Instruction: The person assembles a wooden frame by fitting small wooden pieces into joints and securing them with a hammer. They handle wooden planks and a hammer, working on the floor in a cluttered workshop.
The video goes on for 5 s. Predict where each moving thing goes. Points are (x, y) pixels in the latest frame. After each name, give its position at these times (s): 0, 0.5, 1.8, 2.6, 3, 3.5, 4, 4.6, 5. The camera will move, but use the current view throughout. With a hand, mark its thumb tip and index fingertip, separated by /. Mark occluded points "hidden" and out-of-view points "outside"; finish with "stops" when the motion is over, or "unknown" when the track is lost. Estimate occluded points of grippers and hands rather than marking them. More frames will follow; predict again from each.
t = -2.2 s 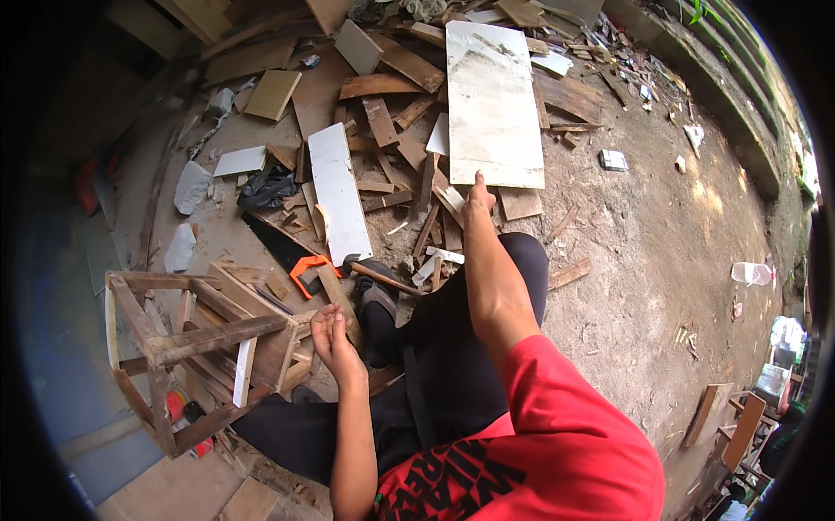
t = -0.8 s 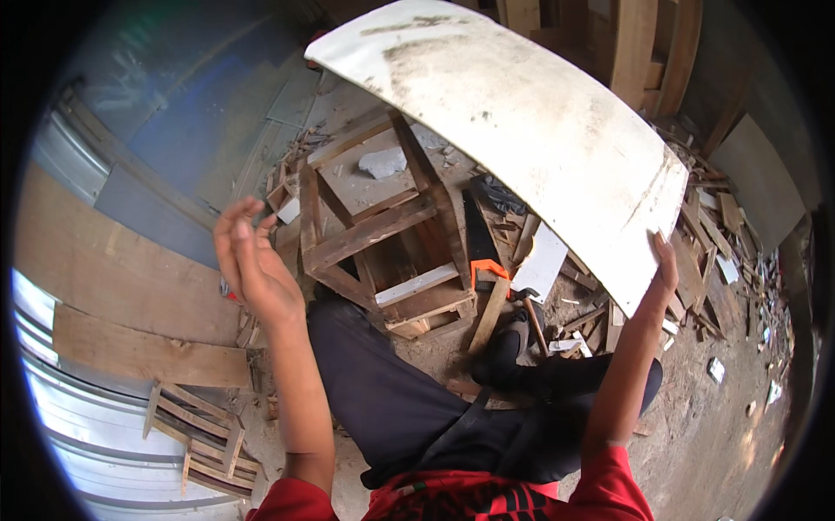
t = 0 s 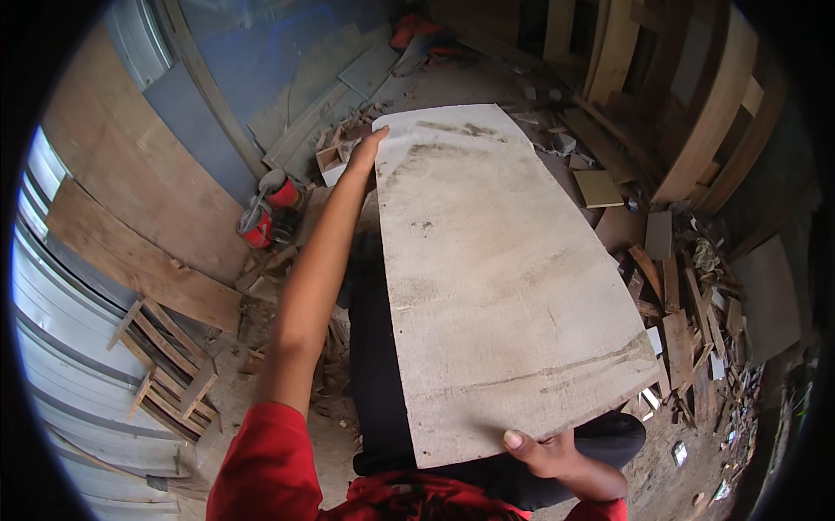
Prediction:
large stained white board: (496, 280) (592, 223) (668, 376) (656, 383) stops
short brown wooden piece: hidden hidden hidden hidden hidden (596, 331) (541, 317) (510, 250) (510, 255)
left hand: (384, 127)/(389, 136) (423, 153)/(420, 153) (533, 309)/(538, 303) (500, 301)/(491, 278) (497, 305)/(488, 280) (505, 308)/(497, 280) (498, 287)/(500, 277) (509, 262)/(508, 246) (513, 271)/(513, 257)
right hand: (503, 437)/(511, 393) (632, 374)/(639, 348) (631, 372)/(625, 369) (556, 358)/(563, 359) (578, 343)/(589, 334) (582, 346)/(586, 347) (527, 329)/(543, 313) (550, 299)/(562, 287) (539, 279)/(554, 265)

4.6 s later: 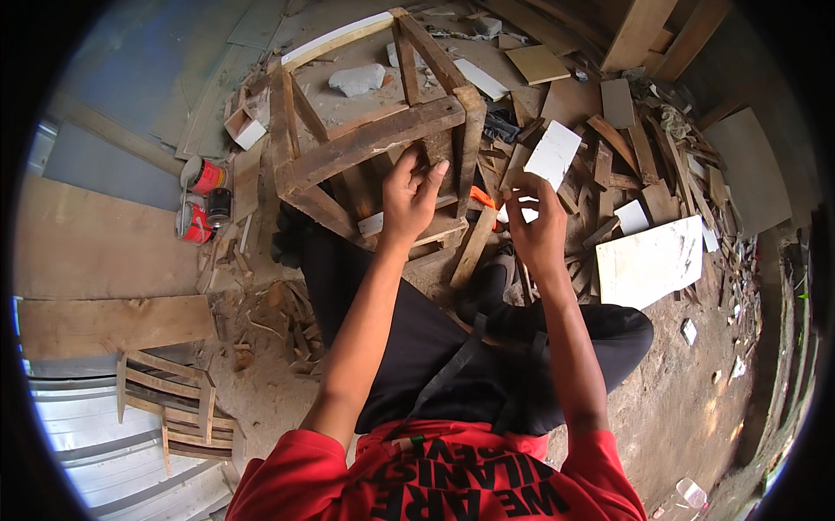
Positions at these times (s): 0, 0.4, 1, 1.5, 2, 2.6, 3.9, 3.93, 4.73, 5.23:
short brown wooden piece: (440, 150) (444, 154) (446, 149) (445, 155) (441, 157) (442, 169) (475, 208) (478, 203) (544, 252) (561, 267)
left hand: (442, 165)/(437, 145) (453, 173)/(448, 157) (451, 183)/(448, 167) (452, 194)/(444, 181) (440, 203)/(436, 194) (449, 202)/(440, 187) (463, 225)/(453, 210) (465, 229)/(457, 213) (386, 250)/(383, 255) (317, 215)/(320, 195)
right hand: (508, 195)/(519, 178) (487, 175)/(502, 154) (446, 163)/(454, 129) (442, 175)/(455, 141) (427, 186)/(465, 142) (447, 220)/(484, 170) (460, 236)/(486, 198) (455, 245)/(485, 201) (537, 242)/(549, 239) (503, 221)/(507, 225)

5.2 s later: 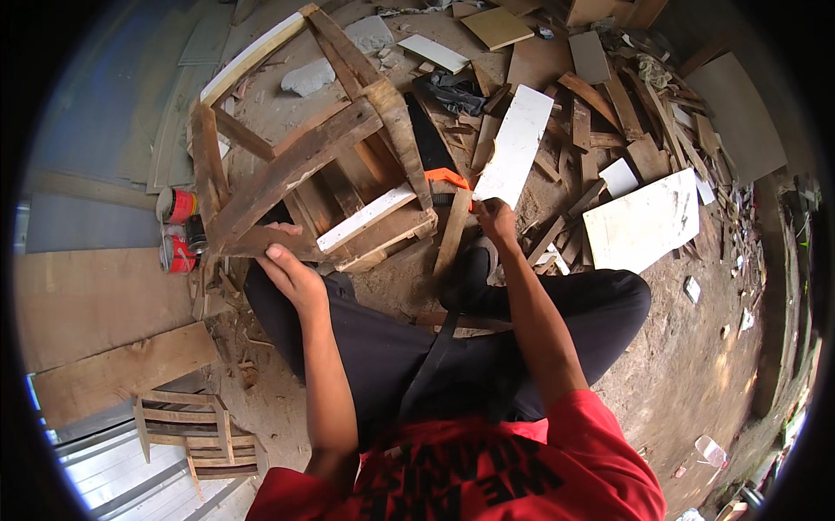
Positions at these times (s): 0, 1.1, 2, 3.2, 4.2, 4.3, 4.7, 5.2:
large stained white board: (642, 221) (662, 224) (625, 34) hidden (75, 302) (75, 294) (122, 189) (168, 151)
wooden stool frame: (317, 154) (307, 141) (332, 140) (402, 193) stops
left hand: (268, 249)/(272, 224) (254, 221)/(277, 203) (211, 167)/(257, 162) (261, 205)/(281, 181) (290, 184)/(304, 174) (288, 182)/(305, 171) (269, 199)/(292, 173) (264, 205)/(285, 176)
right hand: (480, 201)/(484, 204) (624, 219)/(613, 209) (698, 243)/(697, 230) (569, 256)/(552, 213) (371, 144)/(389, 170) (373, 143)/(389, 172) (355, 142)/(372, 174) (338, 172)/(358, 186)

